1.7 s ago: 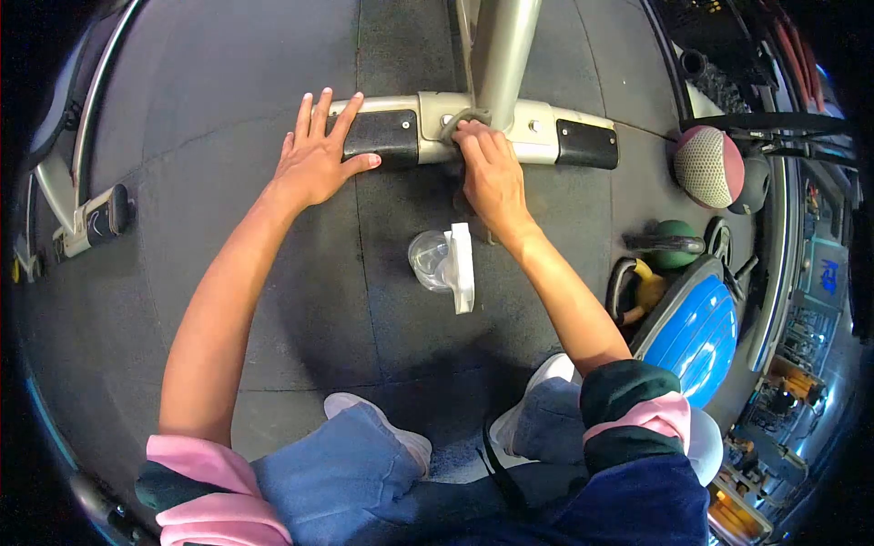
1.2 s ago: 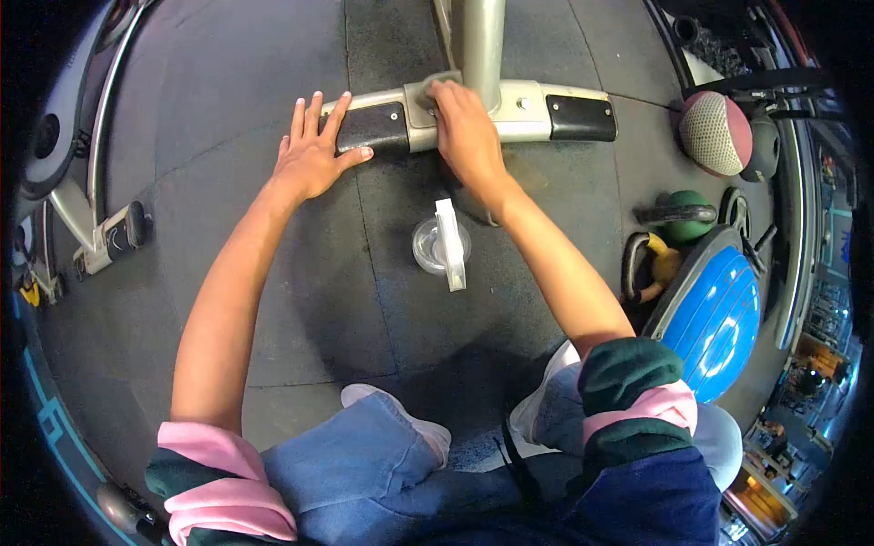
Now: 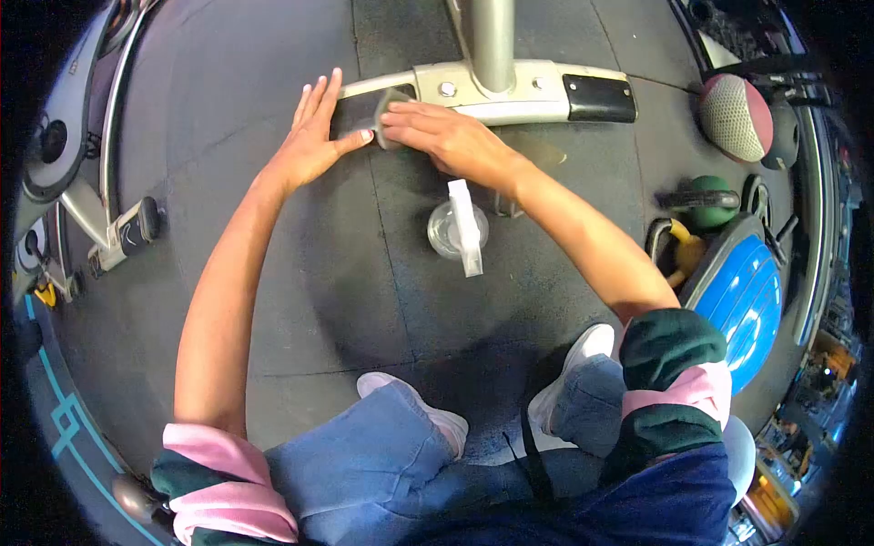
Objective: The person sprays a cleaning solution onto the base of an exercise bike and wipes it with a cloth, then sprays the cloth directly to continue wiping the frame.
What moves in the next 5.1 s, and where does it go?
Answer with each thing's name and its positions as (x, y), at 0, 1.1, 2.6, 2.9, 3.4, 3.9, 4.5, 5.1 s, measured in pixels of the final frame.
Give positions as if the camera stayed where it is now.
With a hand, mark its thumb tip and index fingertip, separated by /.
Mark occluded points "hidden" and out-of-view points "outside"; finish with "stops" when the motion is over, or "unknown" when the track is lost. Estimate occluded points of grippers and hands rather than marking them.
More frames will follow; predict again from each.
olive-gray cleaning cloth: (471, 157) (396, 154) (425, 134) (379, 166) (434, 177) (449, 157) (473, 156) (516, 129)
right hand: (429, 141)/(390, 130) (342, 100)/(315, 96) (371, 65)/(372, 62) (291, 128)/(281, 128) (395, 173)/(389, 165) (450, 128)/(416, 109) (512, 130)/(483, 108) (472, 154)/(448, 135)

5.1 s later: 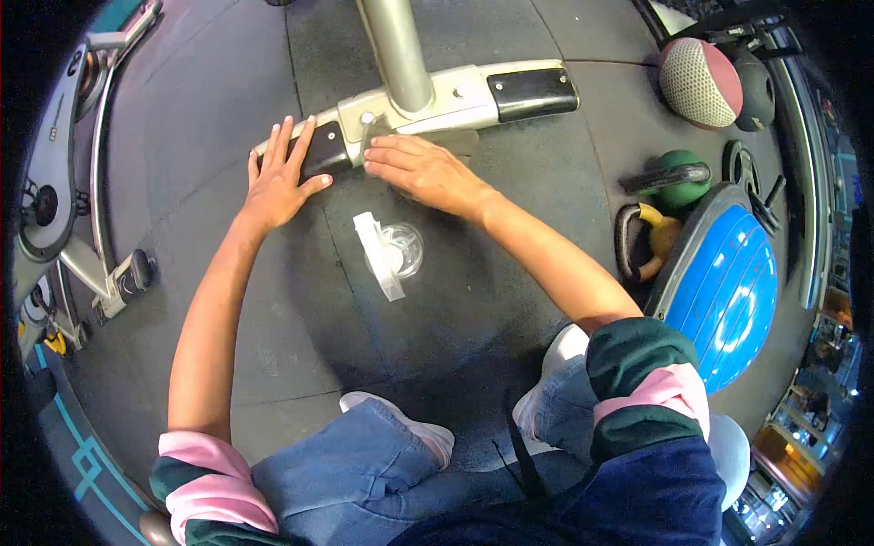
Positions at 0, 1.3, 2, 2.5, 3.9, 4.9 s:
olive-gray cleaning cloth: (437, 145) (527, 145) (544, 136) (516, 139) (488, 156) (518, 156)
right hand: (398, 179)/(371, 165) (531, 48)/(528, 45) (561, 58)/(548, 51) (550, 130)/(551, 126) (488, 109)/(485, 82) (547, 51)/(545, 51)

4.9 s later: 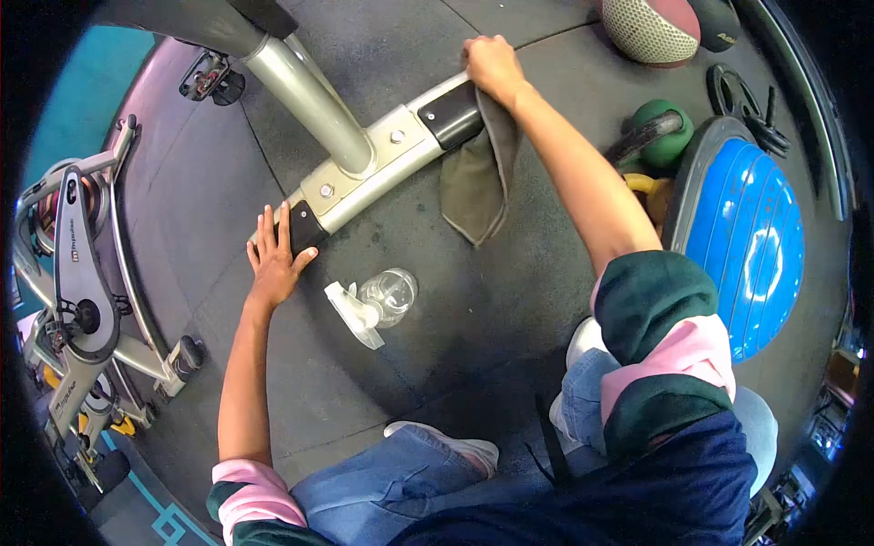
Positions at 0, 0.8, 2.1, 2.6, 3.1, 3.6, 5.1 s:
olive-gray cleaning cloth: (482, 171) (468, 146) (468, 198) (462, 175) (480, 177) (483, 157) (368, 124)
right hand: (470, 57)/(470, 57) (384, 140)/(370, 137) (456, 180)/(446, 172) (395, 213)/(373, 209) (454, 123)/(436, 113) (487, 65)/(473, 55) (321, 178)/(316, 169)

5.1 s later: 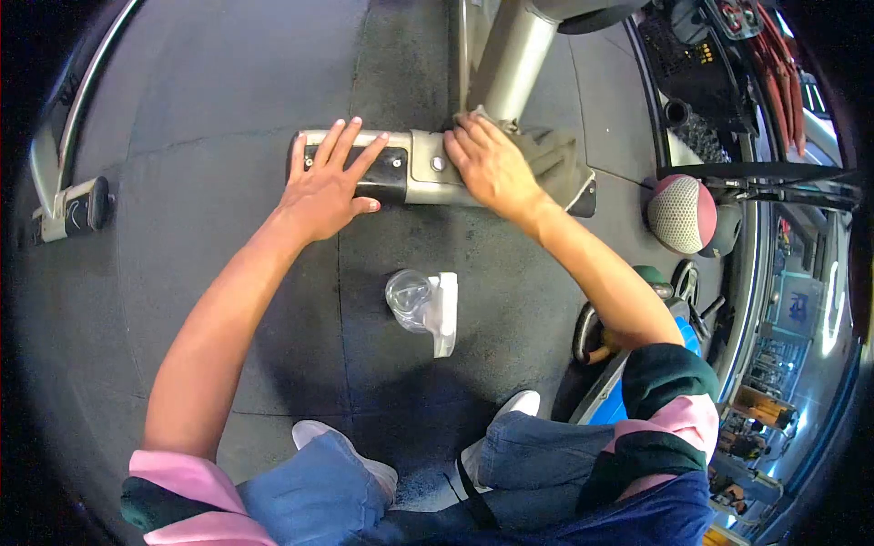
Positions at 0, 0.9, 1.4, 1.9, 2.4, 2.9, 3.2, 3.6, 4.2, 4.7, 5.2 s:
olive-gray cleaning cloth: (549, 161) (545, 189) (485, 179) (429, 208) (422, 193) (504, 236) (468, 243) (528, 239) (538, 245) (535, 247) (535, 259)
right hand: (457, 153)/(456, 140) (441, 150)/(430, 127) (370, 132)/(353, 115) (357, 191)/(308, 183) (329, 169)/(285, 149) (552, 213)/(542, 184) (483, 226)/(453, 199) (592, 212)/(593, 190) (603, 194)/(603, 175) (586, 180)/(583, 160) (553, 204)/(556, 178)

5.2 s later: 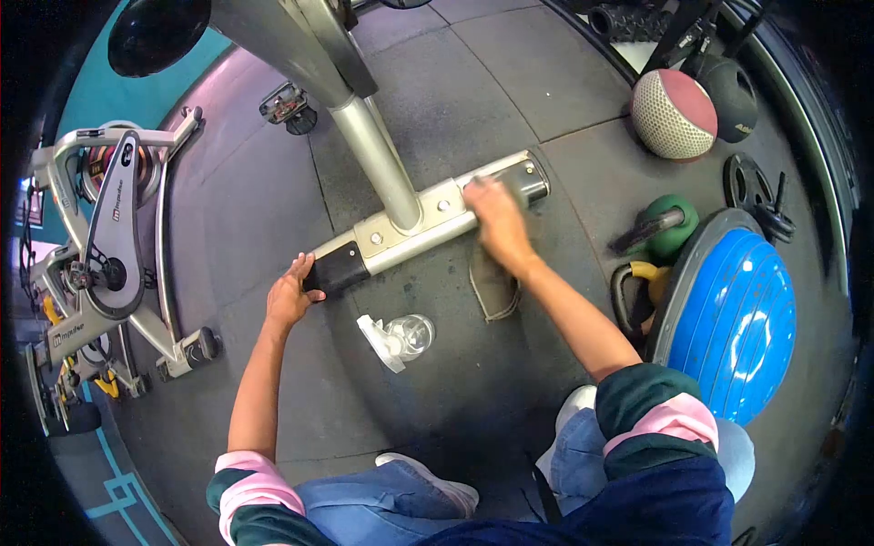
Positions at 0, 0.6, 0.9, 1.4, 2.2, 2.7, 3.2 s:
olive-gray cleaning cloth: (494, 266) (487, 278) (462, 289) (436, 278) (473, 256) (499, 252) (502, 257)
left hand: (321, 299)/(310, 254) (322, 299)/(310, 253) (294, 280)/(305, 249) (299, 285)/(302, 251) (327, 292)/(308, 252) (327, 293)/(308, 251) (319, 296)/(323, 245)
right hand: (486, 211)/(468, 190) (469, 233)/(443, 213) (390, 284)/(365, 277) (352, 289)/(327, 287) (442, 175)/(447, 173) (511, 183)/(505, 162) (519, 176)/(514, 158)

